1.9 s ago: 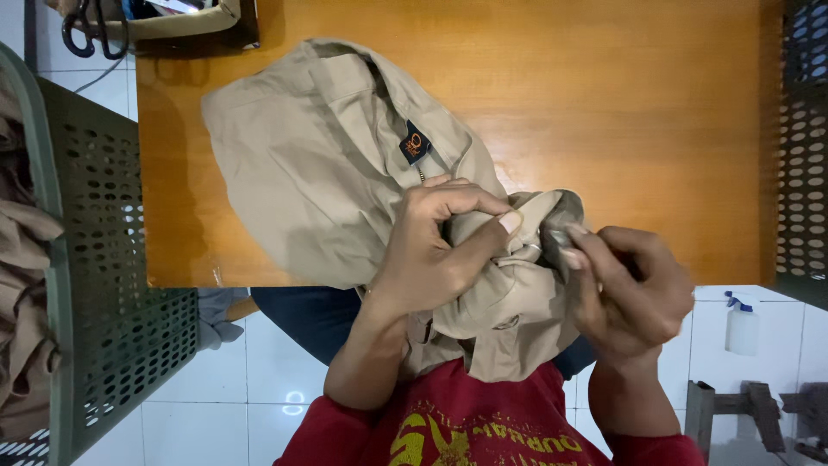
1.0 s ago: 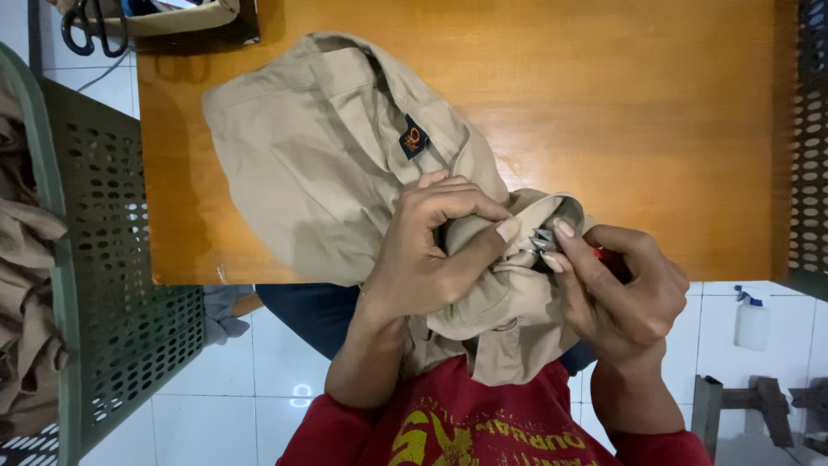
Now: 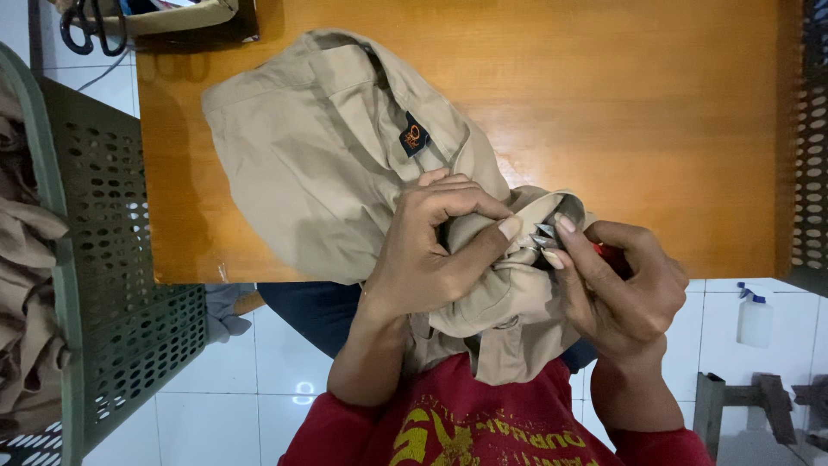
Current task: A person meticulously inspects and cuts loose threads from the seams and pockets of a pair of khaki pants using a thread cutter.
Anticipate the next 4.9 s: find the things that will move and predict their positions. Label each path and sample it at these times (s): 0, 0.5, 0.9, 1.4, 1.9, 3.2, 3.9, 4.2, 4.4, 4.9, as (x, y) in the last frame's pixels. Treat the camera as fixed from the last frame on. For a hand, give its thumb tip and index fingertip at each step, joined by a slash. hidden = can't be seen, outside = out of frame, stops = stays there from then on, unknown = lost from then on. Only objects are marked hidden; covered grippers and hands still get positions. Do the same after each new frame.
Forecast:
red thread cutter: (581, 245) (580, 245) (581, 244) (581, 246) (578, 244) (575, 245) (568, 249) (576, 245) (582, 245) (548, 266)
left hand: (519, 225)/(518, 233) (517, 225)/(517, 235) (517, 225)/(518, 235) (516, 224)/(517, 233) (516, 221)/(519, 228) (517, 219)/(517, 228) (514, 221)/(516, 228) (514, 214)/(517, 227) (512, 212)/(518, 225) (497, 214)/(494, 236)
right hand: (557, 242)/(563, 226) (559, 245)/(565, 225) (557, 242)/(563, 223) (562, 247)/(566, 227) (558, 248)/(560, 228) (553, 247)/(557, 227) (544, 244)/(550, 231) (554, 232)/(558, 222) (578, 235)/(579, 218) (503, 235)/(531, 213)

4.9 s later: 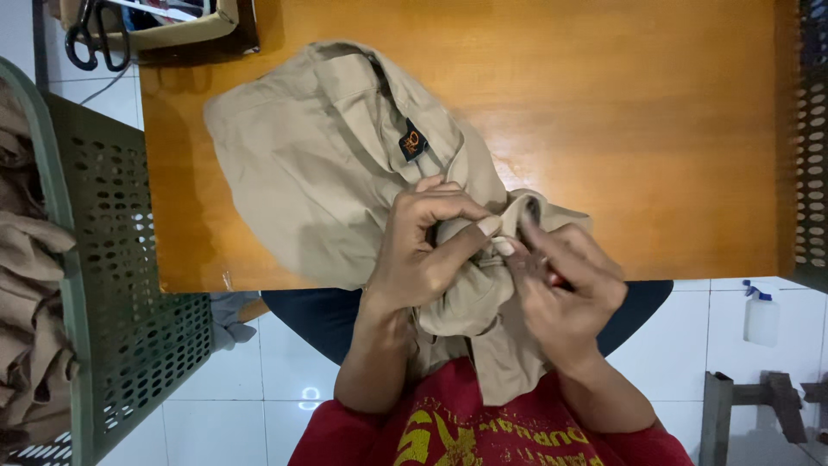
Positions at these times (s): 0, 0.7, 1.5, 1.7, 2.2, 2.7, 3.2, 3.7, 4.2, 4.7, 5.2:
khaki pants: (386, 198) (376, 202) (380, 203) (378, 203) (388, 203) (391, 205) (405, 219) (403, 207) (452, 209) (409, 168) (404, 168)
red thread cutter: (549, 272) (638, 341) (544, 272) (546, 265) (601, 261) (584, 242) (604, 231) (587, 229) (639, 69) (587, 144) (552, 190)
left hand: (496, 222)/(494, 243) (480, 208)/(479, 224) (485, 227)/(488, 237) (479, 219)/(482, 231) (479, 205)/(481, 220) (482, 223)/(489, 208) (511, 196)/(497, 206) (502, 162)/(493, 151) (369, 29)/outside (435, 150)/(435, 136) (434, 194)/(441, 179)
right hand: (503, 242)/(530, 220) (583, 337)/(610, 351) (505, 227)/(504, 219) (520, 223)/(512, 231) (536, 257)/(555, 222) (544, 203)/(535, 193) (552, 196)/(547, 186) (575, 192)/(578, 191) outside (562, 145)/(543, 133) (511, 196)/(498, 193)

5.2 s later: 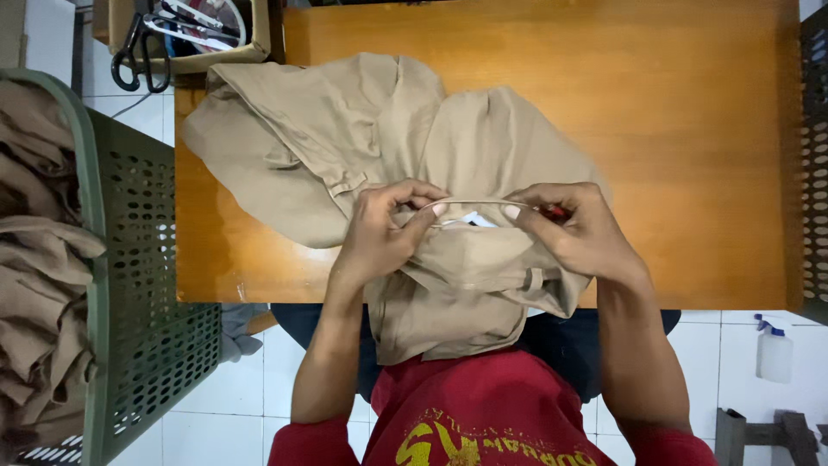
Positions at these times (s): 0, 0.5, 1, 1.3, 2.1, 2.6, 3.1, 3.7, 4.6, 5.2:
khaki pants: (414, 188) (409, 192) (396, 197) (402, 199) (401, 196) (395, 194) (400, 199) (408, 200) (410, 196) (410, 191)
red thread cutter: (552, 211) (574, 214) (575, 212) (574, 212) (574, 240) (560, 253) (581, 247) (593, 251) (594, 252) (605, 232)
left hand: (441, 213)/(448, 199) (455, 254)/(469, 237) (444, 258)/(480, 215) (450, 250)/(476, 221) (446, 253)/(485, 197) (476, 239)/(469, 232) (491, 275)/(498, 189) (543, 224)/(557, 197) (524, 224)/(552, 216) (528, 201)/(548, 172)
right hand: (514, 216)/(502, 212) (531, 216)/(528, 222) (532, 217)/(531, 213) (535, 217)/(530, 217) (540, 215)/(533, 209) (524, 226)/(518, 215) (533, 214)/(533, 206) (554, 214)/(567, 209) (557, 259)/(559, 220) (562, 220)/(574, 199)

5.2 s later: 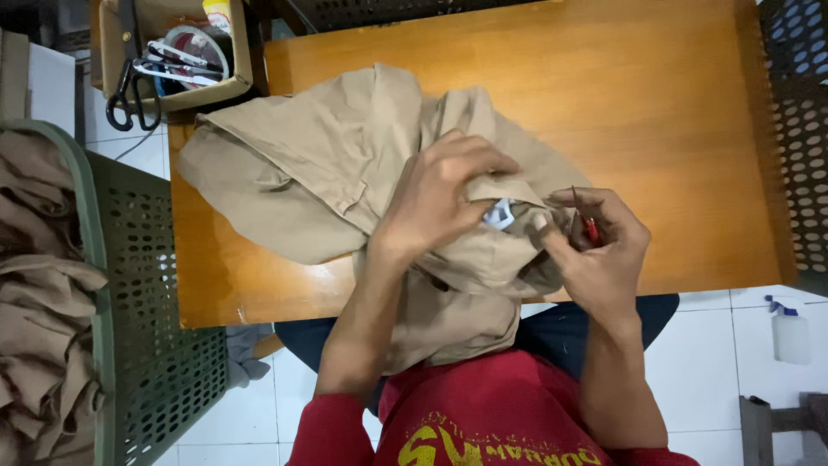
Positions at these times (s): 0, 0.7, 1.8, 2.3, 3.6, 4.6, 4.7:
red thread cutter: (587, 223) (594, 197) (621, 188) (612, 185) (620, 205) (630, 221) (628, 225)
left hand: (507, 197)/(522, 168) (515, 201)/(528, 165) (525, 192)/(514, 188) (524, 219)/(525, 200) (527, 248)/(517, 200) (512, 221)/(511, 235) (508, 221)/(511, 233)
right hand: (545, 214)/(554, 193) (545, 216)/(556, 185) (562, 209)/(581, 195) (568, 215)/(577, 197) (577, 191)/(587, 193) (570, 188)/(600, 206) (569, 190)/(598, 211)

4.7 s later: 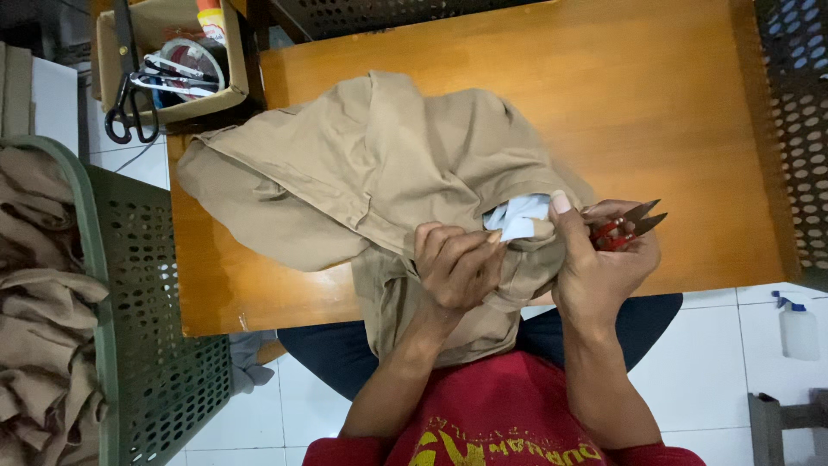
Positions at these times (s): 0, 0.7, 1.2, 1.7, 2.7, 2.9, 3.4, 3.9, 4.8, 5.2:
red thread cutter: (622, 228) (616, 229) (616, 234) (619, 231) (625, 244) (603, 251) (583, 286) (560, 298) (558, 297) (561, 287)
left hand: (501, 227)/(503, 239) (513, 234)/(519, 223) (514, 232)/(521, 233) (519, 244)/(515, 237) (528, 246)/(527, 237) (526, 250)/(528, 240) (517, 251)/(519, 240) (527, 245)/(519, 246) (509, 219)/(512, 230) (521, 221)/(520, 224)
right hand: (562, 194)/(592, 214) (553, 204)/(584, 224) (550, 208)/(579, 231) (559, 197)/(588, 223) (568, 201)/(593, 206) (565, 201)/(586, 205) (546, 258)/(559, 245) (556, 270)/(542, 263) (533, 279)/(532, 257) (523, 263)/(527, 245)

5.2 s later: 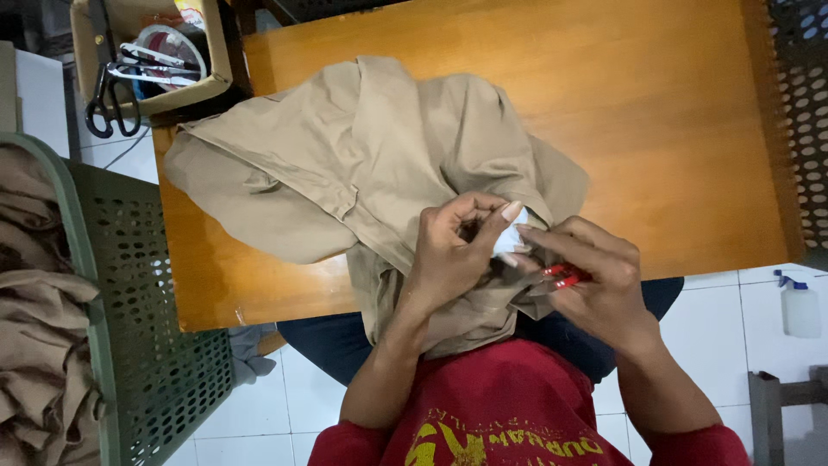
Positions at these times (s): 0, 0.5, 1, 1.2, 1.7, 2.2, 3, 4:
red thread cutter: (556, 278) (576, 261) (573, 252) (564, 247) (557, 239) (571, 243) (545, 262) (544, 259)
left hand: (515, 211)/(514, 213) (515, 212)/(514, 218) (515, 254)/(511, 234) (507, 244)/(508, 234) (509, 253)/(502, 246) (495, 239)/(499, 245) (503, 240)/(505, 243) (506, 240)/(508, 245)
right hand: (518, 254)/(521, 235) (527, 244)/(524, 248) (528, 232)/(531, 246) (521, 231)/(527, 248) (508, 232)/(518, 254) (521, 237)/(512, 226) (549, 266)/(548, 245) (548, 253)/(537, 238)

